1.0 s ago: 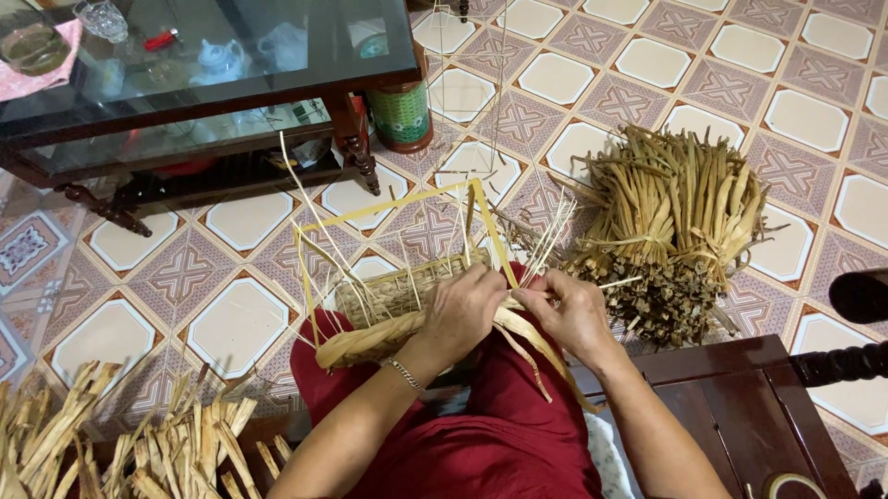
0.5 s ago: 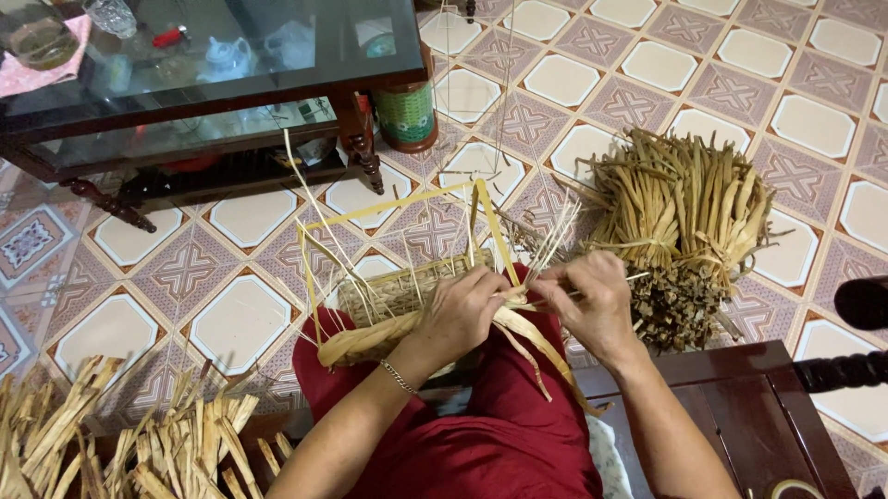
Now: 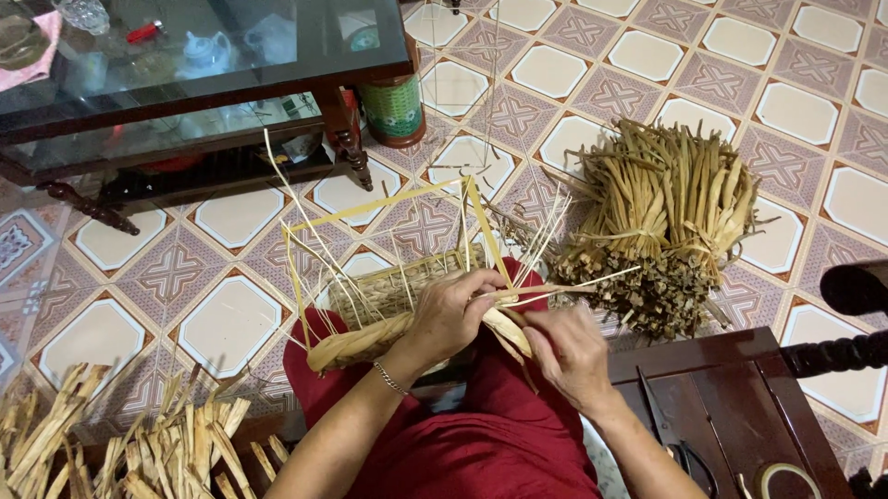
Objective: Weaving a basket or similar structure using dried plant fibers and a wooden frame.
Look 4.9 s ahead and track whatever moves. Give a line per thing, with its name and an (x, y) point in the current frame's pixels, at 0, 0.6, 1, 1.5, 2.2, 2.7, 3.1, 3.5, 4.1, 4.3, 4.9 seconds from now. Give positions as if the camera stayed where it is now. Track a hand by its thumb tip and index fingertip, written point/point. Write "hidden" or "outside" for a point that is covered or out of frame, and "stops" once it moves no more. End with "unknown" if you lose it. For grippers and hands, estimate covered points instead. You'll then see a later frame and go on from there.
long dried fiber strand: hidden hidden hidden hidden (343, 486) (433, 371) (503, 364) (787, 355) (674, 283) (676, 254) (617, 325)
left hand: (494, 295)/(501, 284) (505, 315)/(496, 297) (497, 299)/(493, 304) (487, 290)/(473, 301) (409, 383)/(379, 396) (449, 388)/(419, 394) (496, 308)/(489, 302) (494, 293)/(493, 296) (480, 324)/(479, 326) (489, 320)/(479, 321) (481, 286)/(471, 243)
right hand: (524, 330)/(529, 320) (523, 284)/(520, 290) (498, 287)/(499, 280) (520, 301)/(531, 305) (499, 314)/(495, 295) (512, 336)/(508, 325) (639, 280)/(611, 282) (724, 230)/(732, 217) (504, 302)/(519, 300) (498, 298)/(521, 297) (496, 362)/(520, 310)

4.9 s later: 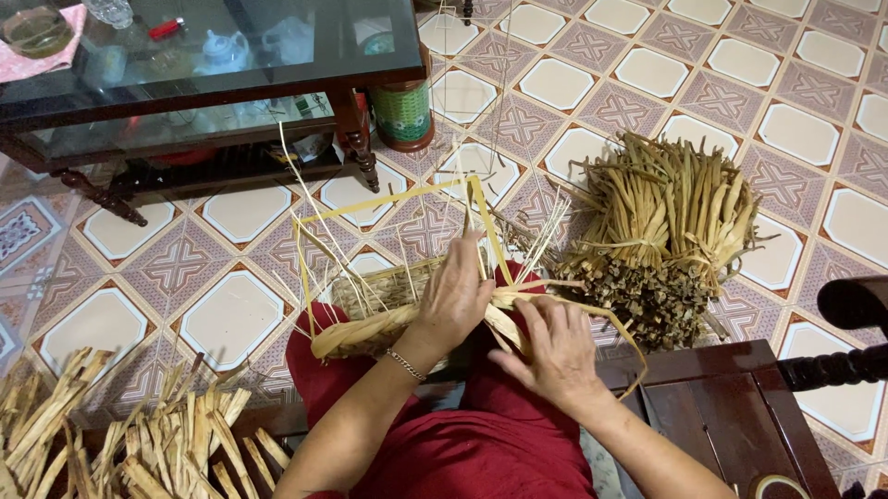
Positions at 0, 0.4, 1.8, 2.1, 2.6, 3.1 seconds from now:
long dried fiber strand: (615, 320) hidden (552, 329) (540, 335) (547, 345) (553, 359)
left hand: (482, 278)/(475, 236) (490, 284)/(505, 266) (530, 322)/(502, 300) (503, 307)/(501, 288) (489, 308)/(505, 291) (506, 285)/(490, 302)
right hand: (494, 353)/(521, 302) (529, 337)/(529, 315) (508, 276)/(493, 265) (528, 279)/(526, 272) (533, 264)/(521, 268) (576, 267)/(563, 275)

